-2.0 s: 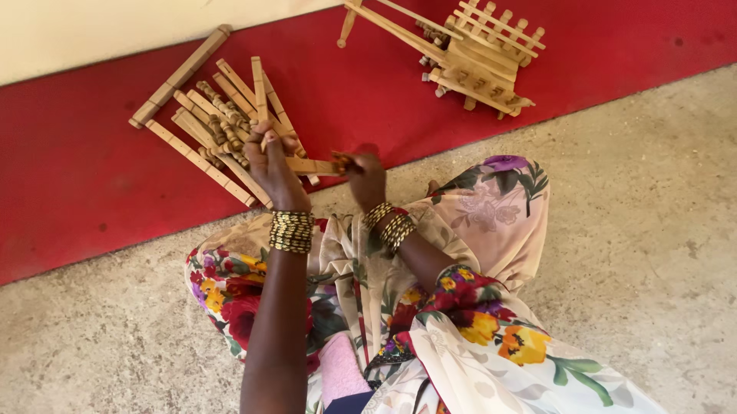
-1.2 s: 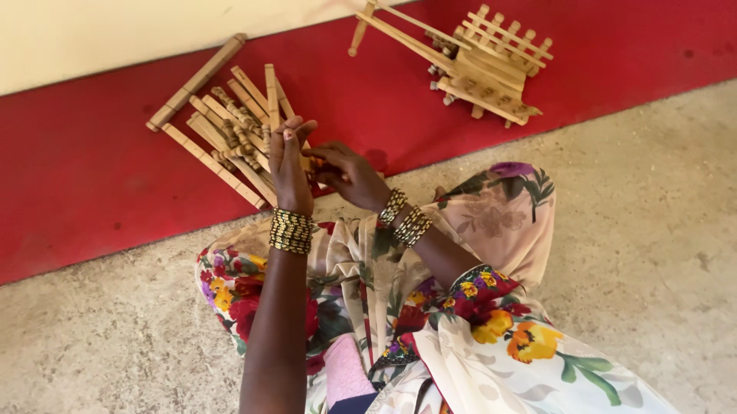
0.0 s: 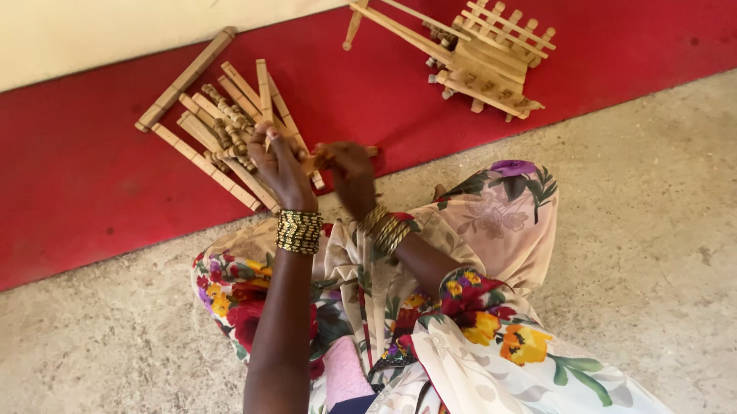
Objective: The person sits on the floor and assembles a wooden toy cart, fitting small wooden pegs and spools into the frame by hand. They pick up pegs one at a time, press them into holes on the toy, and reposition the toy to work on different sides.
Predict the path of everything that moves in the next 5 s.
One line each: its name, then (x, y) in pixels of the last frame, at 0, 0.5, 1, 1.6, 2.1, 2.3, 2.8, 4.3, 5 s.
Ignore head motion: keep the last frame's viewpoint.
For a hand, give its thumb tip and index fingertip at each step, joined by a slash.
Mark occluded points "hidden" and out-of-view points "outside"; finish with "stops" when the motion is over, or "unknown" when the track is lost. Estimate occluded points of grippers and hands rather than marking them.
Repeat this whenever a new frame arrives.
long notched wooden stick: (311, 162) (313, 159) (315, 168) (326, 170) (318, 173) (320, 172) (324, 170) (340, 172) (339, 174)
orange and black rag: (324, 156) (313, 159) (359, 152) (317, 176) (339, 159) (339, 156) (339, 163) (341, 176) (356, 162)
left hand: (271, 128)/(272, 126) (269, 132)/(274, 124) (269, 147)/(275, 139) (284, 142)/(288, 132) (283, 140)/(296, 133) (287, 140)/(301, 135) (288, 138)/(302, 133) (321, 150)/(324, 120) (314, 138)/(319, 130)
right hand: (327, 153)/(318, 145) (317, 162)/(312, 144) (354, 142)/(350, 134) (323, 175)/(312, 166) (349, 155)/(340, 151) (334, 150)/(331, 148) (329, 156)/(327, 145) (330, 173)/(325, 167) (352, 152)/(344, 149)

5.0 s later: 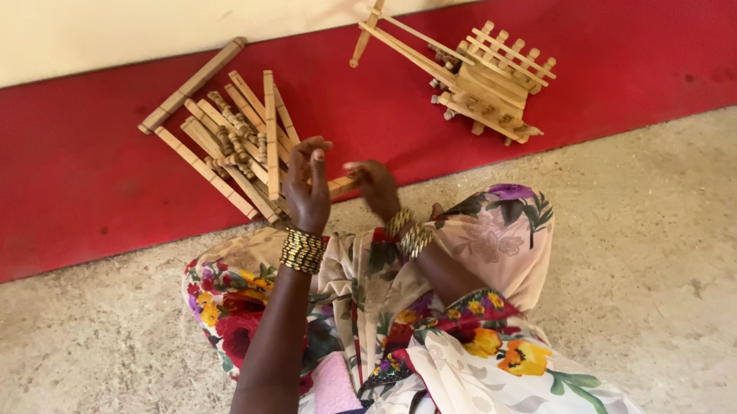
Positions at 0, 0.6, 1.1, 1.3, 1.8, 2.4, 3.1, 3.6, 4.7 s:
long notched wooden stick: (337, 186) (335, 184) (331, 182) (334, 184) (327, 174) (325, 175) (328, 183) (330, 187) (307, 129)
orange and black rag: (356, 175) (358, 174) (349, 174) (339, 173) (349, 168) (362, 173) (356, 178) (340, 188) (345, 200)
left hand: (315, 149)/(320, 142) (310, 144)/(316, 136) (302, 137)/(308, 131) (305, 146)/(314, 145) (295, 167)/(291, 156) (292, 158)/(304, 152) (296, 151)/(309, 147) (279, 141)/(288, 142) (309, 143)/(328, 144)
right hand: (352, 165)/(345, 161) (355, 181)/(351, 164) (345, 182)/(342, 165) (343, 186)/(339, 169) (347, 171)/(347, 155) (365, 169)/(355, 163) (355, 167)/(347, 166) (334, 195)/(335, 174) (343, 209)/(342, 189)

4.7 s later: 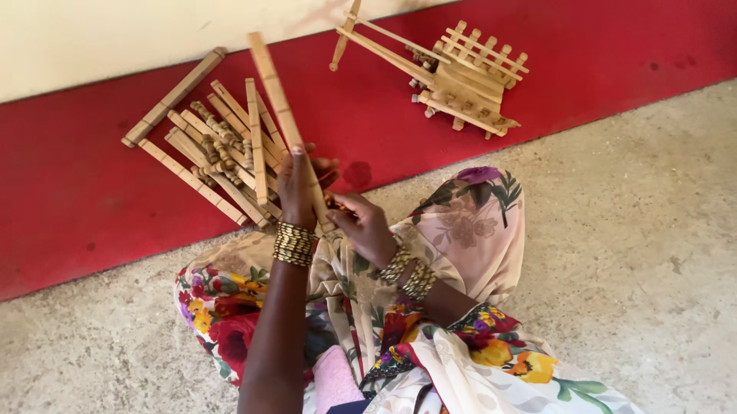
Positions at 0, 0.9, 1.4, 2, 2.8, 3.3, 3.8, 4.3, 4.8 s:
long notched wooden stick: (293, 136) (352, 156) (351, 144) (344, 196) (330, 197) (325, 196) (323, 196) (342, 184) (324, 193)
orange and black rag: (334, 204) (362, 75) (345, 157) (339, 178) (335, 180) (334, 181) (331, 185) (336, 192) (312, 215)
left hand: (295, 149)/(314, 150) (353, 191)/(348, 171) (348, 198)/(338, 171) (344, 213)/(340, 193) (321, 229)/(308, 210) (314, 206)/(303, 202) (295, 185)/(303, 172) (318, 204)/(329, 204) (313, 208)/(292, 174)
right hand: (333, 213)/(331, 193) (363, 76)/(358, 75) (347, 152)/(344, 147) (339, 174)/(338, 174) (334, 177)/(331, 172) (327, 171)/(323, 174) (325, 177)/(322, 178) (336, 186)/(334, 184) (304, 215)/(302, 210)

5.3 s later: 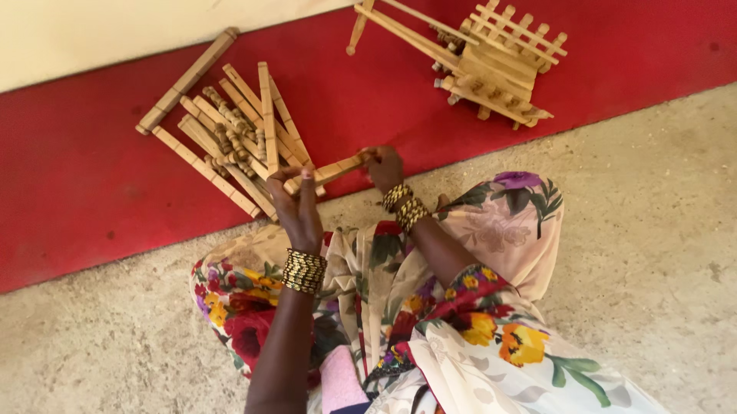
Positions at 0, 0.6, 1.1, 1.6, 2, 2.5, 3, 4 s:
orange and black rag: (367, 158) (376, 156) (335, 172) (357, 140) (360, 135) (344, 156) (358, 147) (332, 171)
left hand: (307, 171)/(302, 169) (294, 173)/(276, 158) (277, 157)/(281, 144) (300, 154)/(301, 139) (344, 162)/(352, 163) (329, 150)/(331, 147) (300, 144)/(316, 129) (296, 146)/(310, 133)
right hand: (360, 148)/(355, 149) (369, 147)/(365, 155) (325, 162)/(325, 161) (366, 129)/(359, 114) (368, 116)/(364, 105) (352, 146)/(347, 141) (354, 144)/(351, 138) (321, 171)/(316, 165)

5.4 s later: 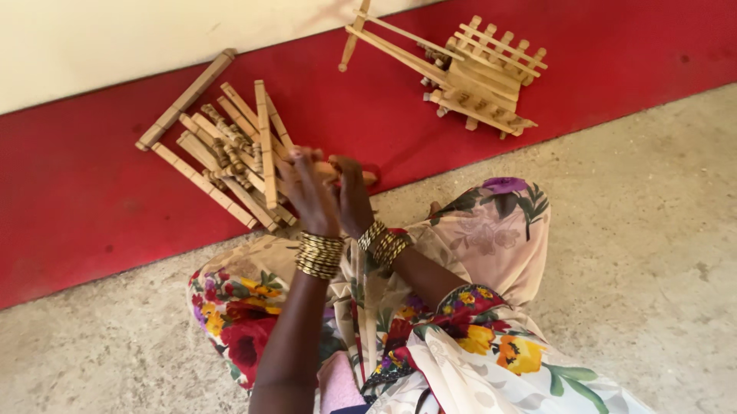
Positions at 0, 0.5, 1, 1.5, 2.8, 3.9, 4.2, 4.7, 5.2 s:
long notched wooden stick: (326, 170) (333, 174) (321, 176) (248, 166) (232, 168) (221, 160) stops
orange and black rag: (333, 182) hidden hidden hidden (320, 189) (442, 110) (413, 156) (394, 182) (378, 214)
wooden toy cart: (476, 80) (476, 80) (476, 80) (476, 80) (476, 80) (474, 79) (428, 115) (371, 126) (314, 140)
left hand: (297, 151)/(312, 154) (303, 153)/(309, 143) (301, 154)/(310, 148) (247, 163)/(265, 152) (301, 175)/(285, 170) (342, 174)/(339, 169) (292, 170)/(302, 174) (248, 153)/(254, 136) (233, 150)/(213, 129)
right hand: (323, 174)/(332, 151) (317, 194)/(329, 159) (340, 183)/(346, 167) (331, 209)/(334, 186) (314, 174)/(307, 176) (454, 78)/(445, 85) (423, 134)/(420, 140) (415, 154)/(402, 162) (386, 171)/(370, 201)

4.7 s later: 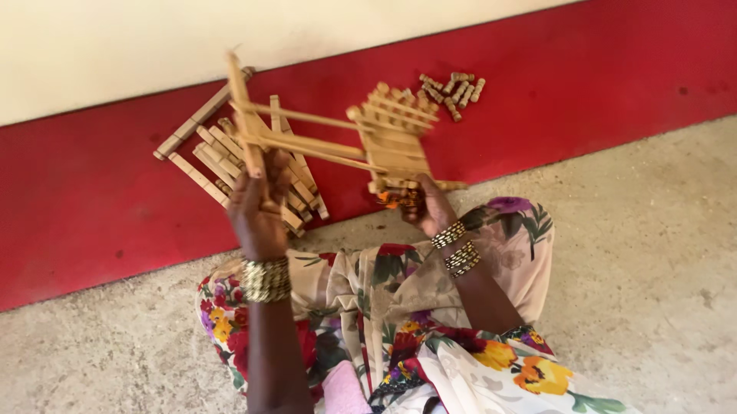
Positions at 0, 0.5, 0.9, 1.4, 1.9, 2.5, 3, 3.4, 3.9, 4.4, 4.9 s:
orange and black rag: (398, 199) (382, 230) (346, 128) (358, 158) (377, 100) (337, 127) (328, 96) (344, 122) (336, 122) (338, 132) (350, 128)
wooden toy cart: (380, 144) (327, 154) (364, 125) (355, 125) (353, 120) (351, 114) (358, 116) (350, 119) (358, 115) (353, 117) (351, 113)
left hand: (259, 166)/(266, 150) (245, 162)/(227, 141) (312, 144)/(309, 131) (296, 111)/(302, 113) (345, 128)/(309, 109) (319, 122)/(298, 98) (297, 111)/(309, 105) (285, 110)/(297, 107) (297, 106)/(308, 106) (293, 114)/(303, 111) (295, 112)/(303, 110)
right hand: (420, 173)/(407, 180) (391, 188)/(375, 217) (369, 82)/(357, 78) (368, 134)/(362, 127) (385, 96)/(390, 63) (347, 128)/(343, 111) (339, 95)/(341, 83) (348, 114)/(348, 110) (336, 139)/(331, 116) (342, 132)/(341, 114) (345, 124)/(341, 123)

